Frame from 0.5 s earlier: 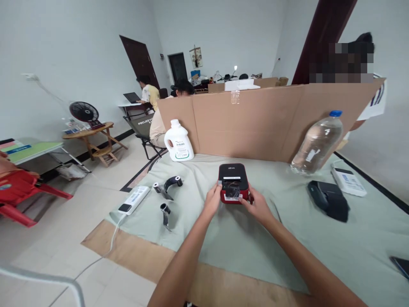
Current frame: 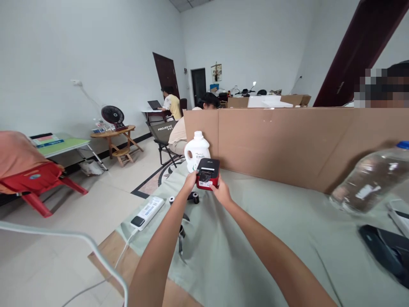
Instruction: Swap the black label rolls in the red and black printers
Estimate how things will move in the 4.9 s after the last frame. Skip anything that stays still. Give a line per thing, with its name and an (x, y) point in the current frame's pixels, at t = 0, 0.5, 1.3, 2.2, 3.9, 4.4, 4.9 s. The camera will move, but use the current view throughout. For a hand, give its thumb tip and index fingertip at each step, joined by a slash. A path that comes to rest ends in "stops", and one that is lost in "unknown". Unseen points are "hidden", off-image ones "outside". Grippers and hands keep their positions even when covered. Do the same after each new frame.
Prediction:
black portable printer: (387, 252) (387, 252) (387, 252) (387, 252) (271, 228) stops
black label roll with white core: (194, 198) (194, 198) (211, 227) (211, 229) (202, 213) stops
black label roll with wide core: (182, 234) (182, 234) (182, 234) (188, 244) (188, 249) (189, 235) (175, 231)
left hand: (199, 169)/(200, 174) (196, 182)/(193, 189) (212, 235)/(213, 225) (197, 256)/(195, 239) (203, 207)/(201, 210) (195, 237)/(189, 229) (176, 226)/(175, 234)

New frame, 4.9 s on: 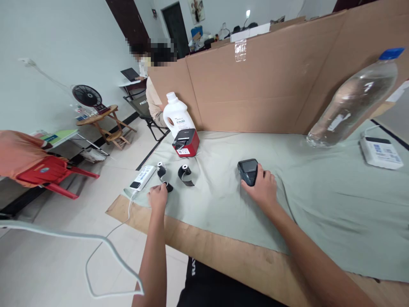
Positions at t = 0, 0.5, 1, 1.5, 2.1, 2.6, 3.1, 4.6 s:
black portable printer: (249, 172) (255, 181) (259, 188) (260, 188) (259, 189) (259, 186) (258, 186) (247, 189)
black label roll with white core: hidden hidden hidden hidden (260, 183) (259, 180) (260, 183) (223, 173)
left hand: (165, 183)/(168, 189) (239, 180)/(242, 177) (240, 188)/(247, 182) (244, 185)/(248, 180) (251, 189)/(247, 177) (251, 189)/(247, 177) (252, 188)/(248, 178) (222, 176)/(224, 167)
right hand: (245, 180)/(259, 165) (246, 188)/(264, 171) (268, 187)/(272, 172) (273, 185)/(270, 177) (271, 170)/(270, 171) (264, 174)/(262, 173) (270, 168)/(266, 169) (222, 174)/(221, 170)

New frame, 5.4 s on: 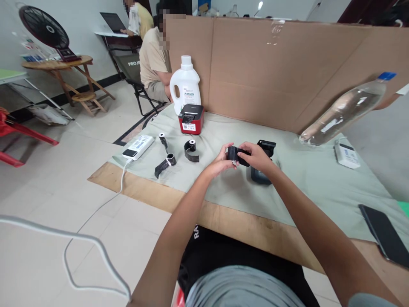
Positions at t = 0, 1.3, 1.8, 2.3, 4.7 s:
black label roll with white core: (190, 148) (190, 148) (190, 148) (190, 148) (217, 152)
black label roll with white core: (233, 154) (229, 155) (230, 158) (230, 158) (179, 165)
left hand: (235, 161)/(234, 143) (226, 157)/(229, 149) (230, 159)/(232, 153) (233, 162)/(233, 155) (242, 172)/(247, 163)
right hand: (238, 154)/(238, 152) (229, 157)/(227, 154) (236, 159)/(233, 160) (235, 157)/(233, 159) (215, 142)/(214, 133)

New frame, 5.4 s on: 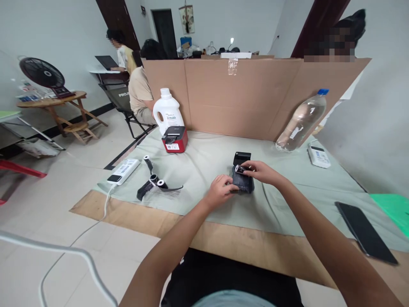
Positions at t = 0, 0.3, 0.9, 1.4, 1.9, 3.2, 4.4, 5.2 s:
black portable printer: (243, 175) (243, 175) (243, 175) (244, 178) (244, 177) (244, 181) (239, 181) (292, 164)
left hand: (237, 189)/(238, 188) (232, 185)/(236, 178) (244, 166)/(241, 161) (235, 172)/(236, 166) (235, 192)/(247, 180) (243, 192)/(231, 180) (241, 197)/(233, 182) (241, 196)/(237, 184)
right hand: (243, 173)/(239, 170) (246, 168)/(243, 166) (252, 162)/(245, 159) (246, 170)/(241, 167) (247, 161)/(248, 154) (246, 172)/(242, 166) (229, 178)/(237, 167) (283, 160)/(296, 152)

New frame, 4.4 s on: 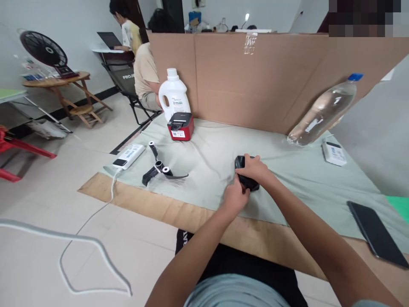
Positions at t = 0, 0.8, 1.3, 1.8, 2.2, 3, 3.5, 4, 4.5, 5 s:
red label printer with black lid: (181, 126) (181, 126) (181, 126) (181, 125) (203, 130) (237, 153) stops
black portable printer: (247, 173) (304, 160) (308, 162) stops
left hand: (247, 190)/(239, 174) (248, 189)/(244, 176) (139, 147)/(138, 143) (172, 122)/(173, 121) (192, 130)/(193, 126) (226, 160)/(221, 151) (226, 161)/(223, 152) (221, 159)/(227, 157) stops
right hand: (235, 170)/(245, 159) (294, 155)/(310, 147) (221, 154)/(220, 149) (181, 135)/(191, 122) (205, 142)/(216, 127) (240, 170)/(252, 155) stops

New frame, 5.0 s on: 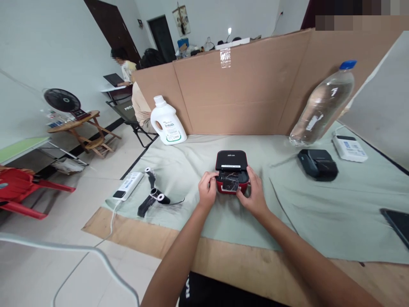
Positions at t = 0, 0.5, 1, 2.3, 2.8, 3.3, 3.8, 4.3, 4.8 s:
black label roll with white core: (162, 199) (162, 199) (162, 199) (162, 199) (165, 197) (198, 172) (212, 180) (213, 186) (208, 188)
black label roll with white core: hidden (231, 174) (230, 170) (171, 176) stops
left hand: (213, 178)/(220, 177) (213, 179)/(219, 177) (213, 179)/(220, 177) (212, 176)/(214, 169) (209, 175)/(212, 169) (204, 170)/(206, 171) (211, 184)/(215, 170) (211, 190)/(216, 175) (198, 187)/(214, 179)
right hand: (238, 188)/(247, 167) (238, 188)/(246, 168) (231, 165)/(227, 167) (167, 177)/(168, 168) (163, 197)/(164, 194) (205, 176)/(201, 167) (221, 179)/(211, 169) (218, 182)/(206, 173) (213, 180)/(204, 178)

